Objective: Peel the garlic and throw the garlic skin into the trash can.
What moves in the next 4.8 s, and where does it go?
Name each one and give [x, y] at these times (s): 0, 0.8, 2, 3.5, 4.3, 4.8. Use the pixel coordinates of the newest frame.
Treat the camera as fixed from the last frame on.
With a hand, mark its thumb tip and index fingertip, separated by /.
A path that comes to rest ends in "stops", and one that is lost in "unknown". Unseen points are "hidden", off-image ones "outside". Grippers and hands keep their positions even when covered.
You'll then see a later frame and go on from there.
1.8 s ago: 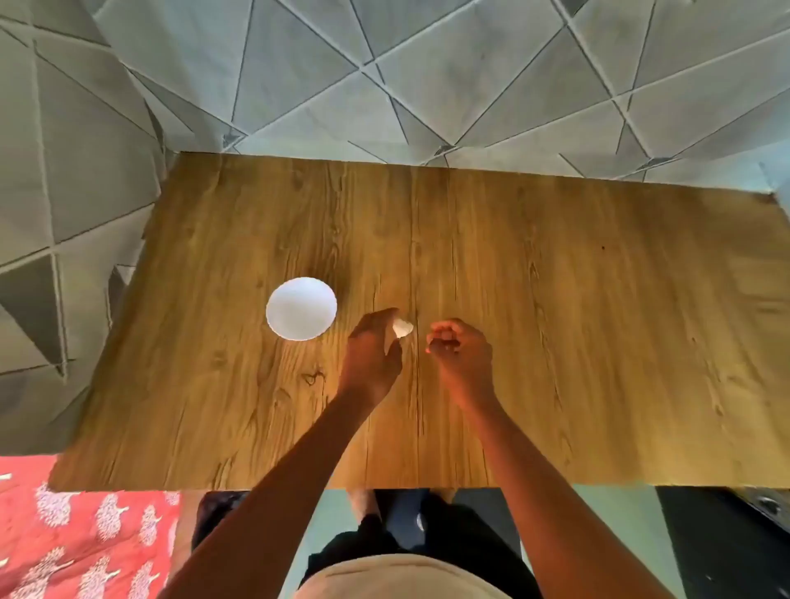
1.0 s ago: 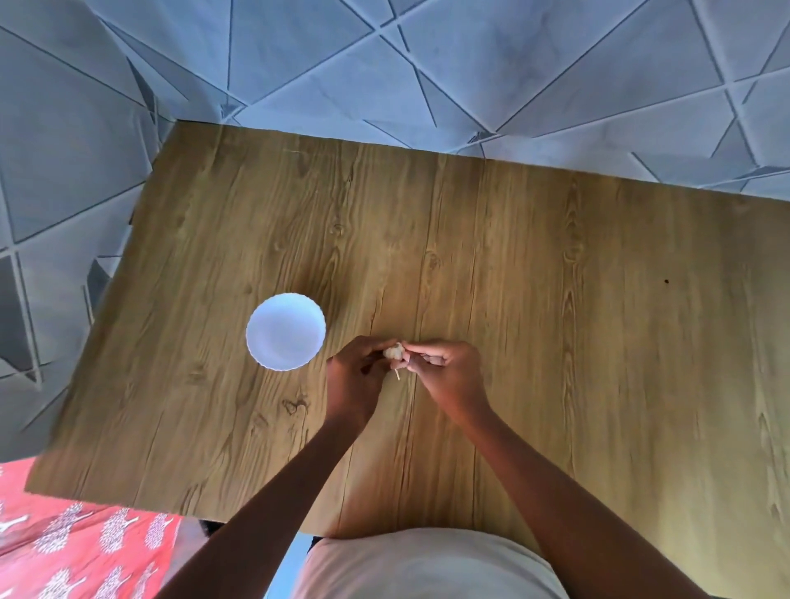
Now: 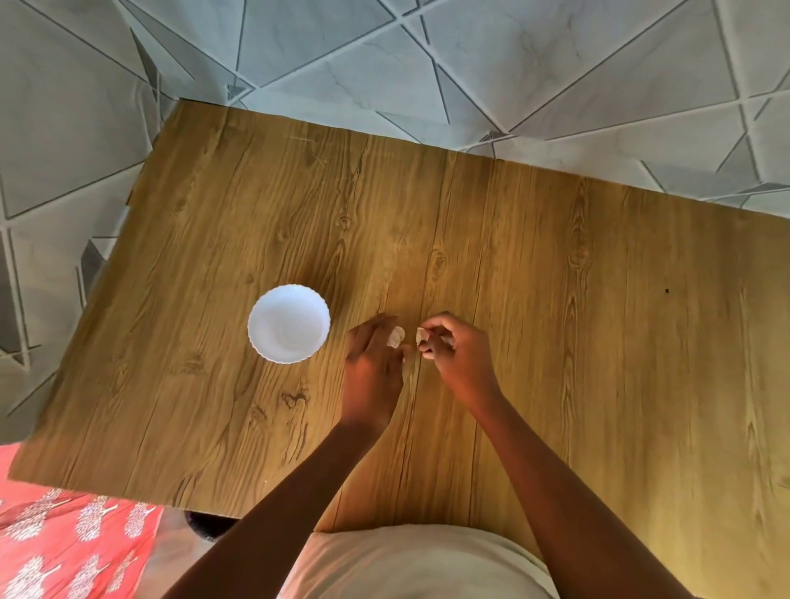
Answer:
white garlic bulb: [395, 336] [379, 333] stops
left hand: [402, 348]/[397, 320] [406, 353]/[413, 349] [361, 417]/[366, 401] [401, 412]/[411, 418] [398, 415]/[400, 415] [388, 415]/[404, 425]
right hand: [428, 335]/[421, 332] [440, 348]/[433, 344] [401, 401]/[415, 374] [433, 414]/[422, 411] [412, 416]/[405, 406] [427, 431]/[415, 421]

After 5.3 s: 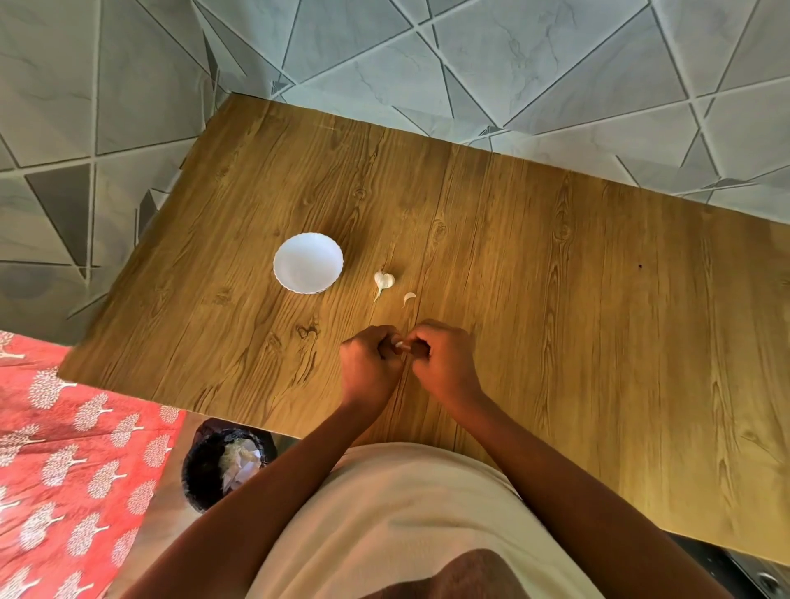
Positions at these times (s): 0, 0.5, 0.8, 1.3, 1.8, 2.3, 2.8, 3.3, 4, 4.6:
small garlic clove: [401, 345] [407, 339] [414, 346] [410, 348] [412, 338] [411, 342] [411, 343] [408, 343] [364, 348] [330, 352]
left hand: [386, 345]/[397, 353] [400, 337]/[405, 333] [405, 344]/[407, 344] [402, 346]/[403, 350] [405, 343]/[405, 337] [405, 336]/[407, 342] [399, 343]/[408, 347] [399, 344]/[408, 345] [357, 360]/[365, 351] [319, 387]/[320, 378]
right hand: [410, 345]/[405, 345] [414, 338]/[408, 334] [423, 350]/[415, 340] [420, 355]/[412, 346] [422, 339]/[416, 335] [418, 342]/[413, 340] [427, 338]/[416, 339] [419, 346]/[414, 338] [399, 345]/[395, 341] [397, 346]/[382, 328]

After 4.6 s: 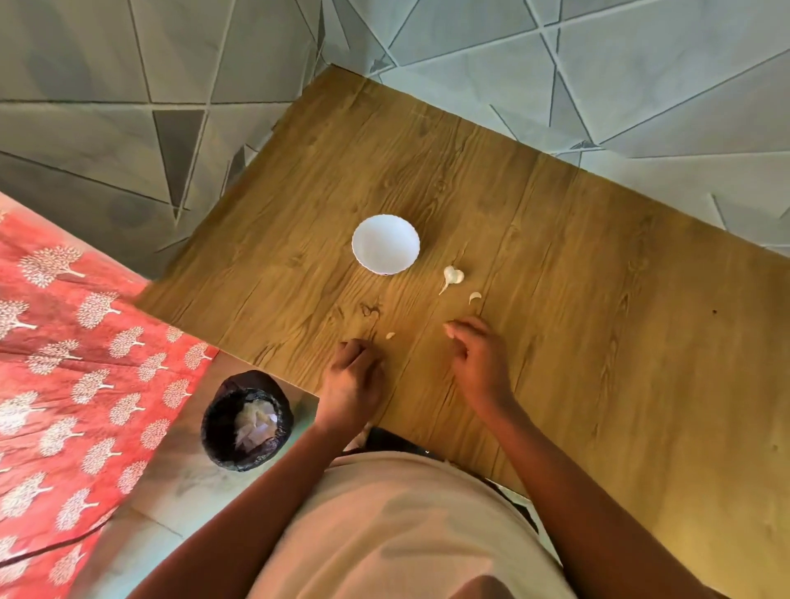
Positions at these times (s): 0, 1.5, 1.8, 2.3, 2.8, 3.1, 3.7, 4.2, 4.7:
papery garlic skin: [449, 330] [413, 378] [403, 384] [391, 405] [230, 449] [206, 441] hidden hidden hidden
left hand: [374, 366]/[377, 358] [409, 352]/[448, 355] [392, 358]/[430, 353] [377, 367]/[417, 360] [212, 411]/[246, 394] [191, 418]/[214, 404] [203, 441]/[231, 425] [186, 440]/[195, 431] [240, 414]/[254, 406]
right hand: [458, 343]/[446, 322] [496, 361]/[488, 346] [479, 360]/[474, 349] [463, 369]/[454, 362] [252, 412]/[245, 418] [207, 414]/[202, 415] [228, 446]/[221, 439] [221, 415]/[216, 414] [297, 406]/[290, 398]

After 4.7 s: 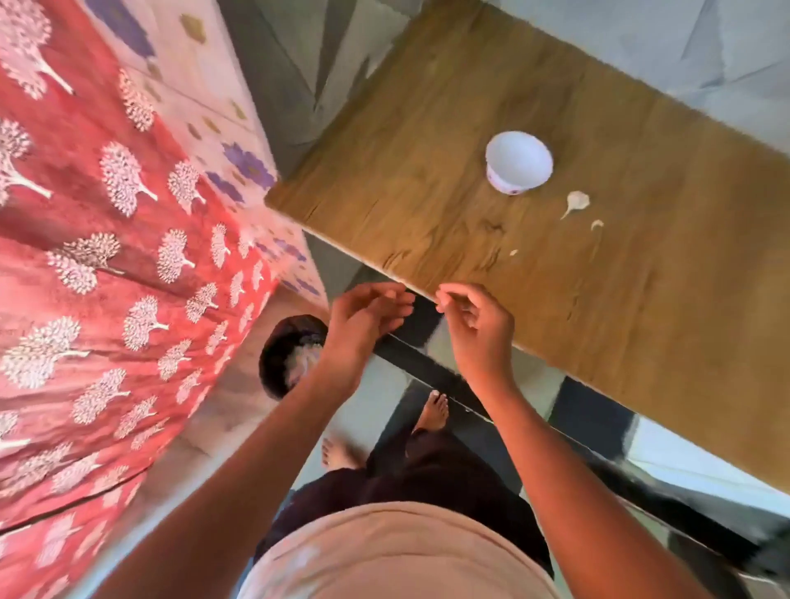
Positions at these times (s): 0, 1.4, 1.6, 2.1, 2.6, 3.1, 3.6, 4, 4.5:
curved garlic clove: [596, 224] [596, 224] [600, 225] [588, 242] [573, 264] [582, 258] [592, 253] [605, 247] [607, 246]
left hand: [390, 302]/[399, 298] [559, 211]/[577, 206] [543, 246]/[558, 236] [553, 252]/[559, 237] [551, 246]/[556, 240] [550, 253]/[562, 246] [574, 256]/[586, 246] [591, 250]/[601, 244] [600, 245]/[612, 242]
right hand: [448, 298]/[441, 289] [592, 213]/[605, 210] [604, 228]/[600, 219] [590, 251]/[591, 247] [574, 266]/[574, 268] [572, 261]/[574, 261] [591, 252]/[584, 261] [609, 243]/[598, 258] [618, 262]/[624, 248]

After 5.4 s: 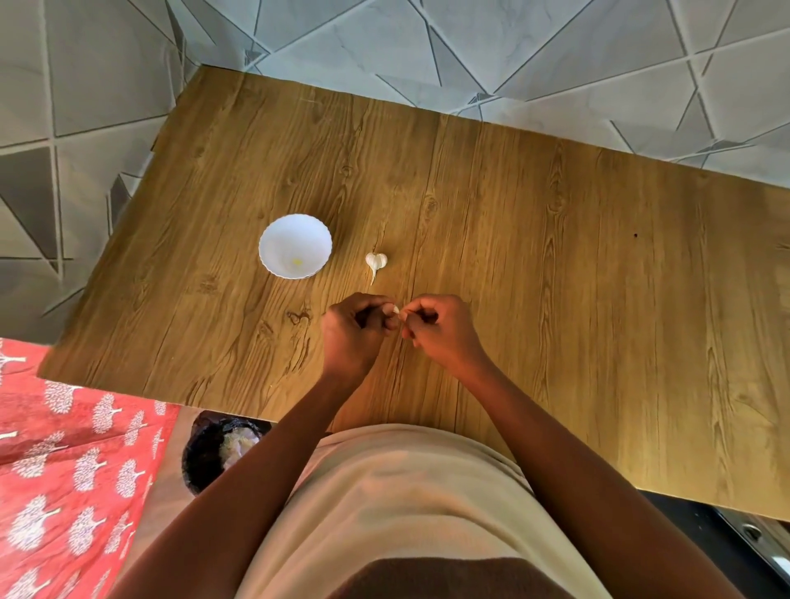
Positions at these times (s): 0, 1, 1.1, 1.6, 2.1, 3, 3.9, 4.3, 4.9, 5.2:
curved garlic clove: [394, 310] [389, 321] [390, 321] [395, 324] [402, 324] [401, 317] [392, 317] stops
left hand: [380, 311]/[388, 307] [376, 320]/[386, 310] [380, 321]/[390, 315] [378, 325]/[394, 323] [394, 326]/[398, 323] [389, 319]/[393, 317] [385, 318]/[386, 308] [393, 322]/[394, 303] stops
right hand: [408, 315]/[401, 323] [389, 323]/[390, 308] [397, 320]/[391, 315] [405, 339]/[408, 339] [409, 327]/[401, 320] [412, 314]/[405, 309] [397, 314]/[395, 315] [402, 316]/[396, 309] [406, 317]/[398, 314] [404, 318]/[401, 315]

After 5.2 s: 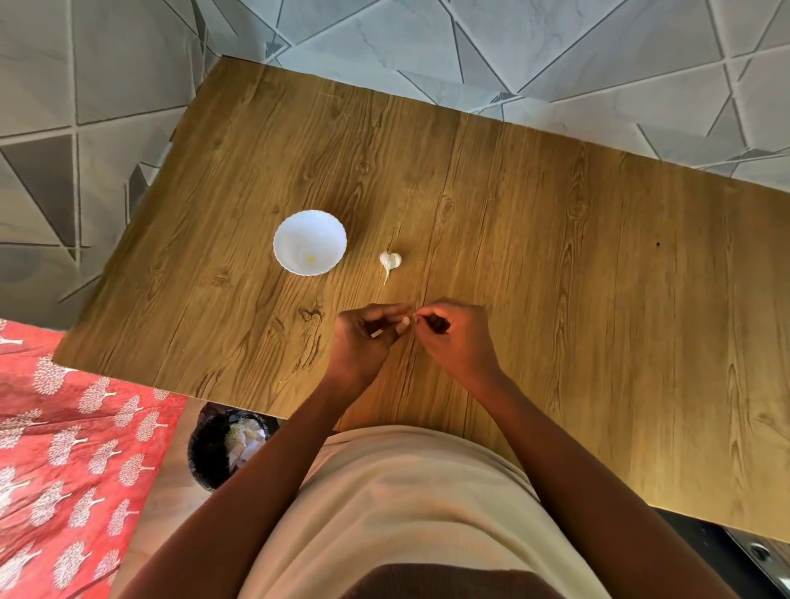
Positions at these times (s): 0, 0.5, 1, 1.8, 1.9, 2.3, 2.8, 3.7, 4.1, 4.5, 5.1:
left hand: [404, 328]/[407, 306] [397, 325]/[401, 315] [388, 323]/[397, 324] [393, 325]/[398, 323] [394, 320]/[391, 315] [389, 332]/[395, 323] [406, 330]/[402, 320] [404, 328]/[402, 322] [397, 321]/[400, 319] stops

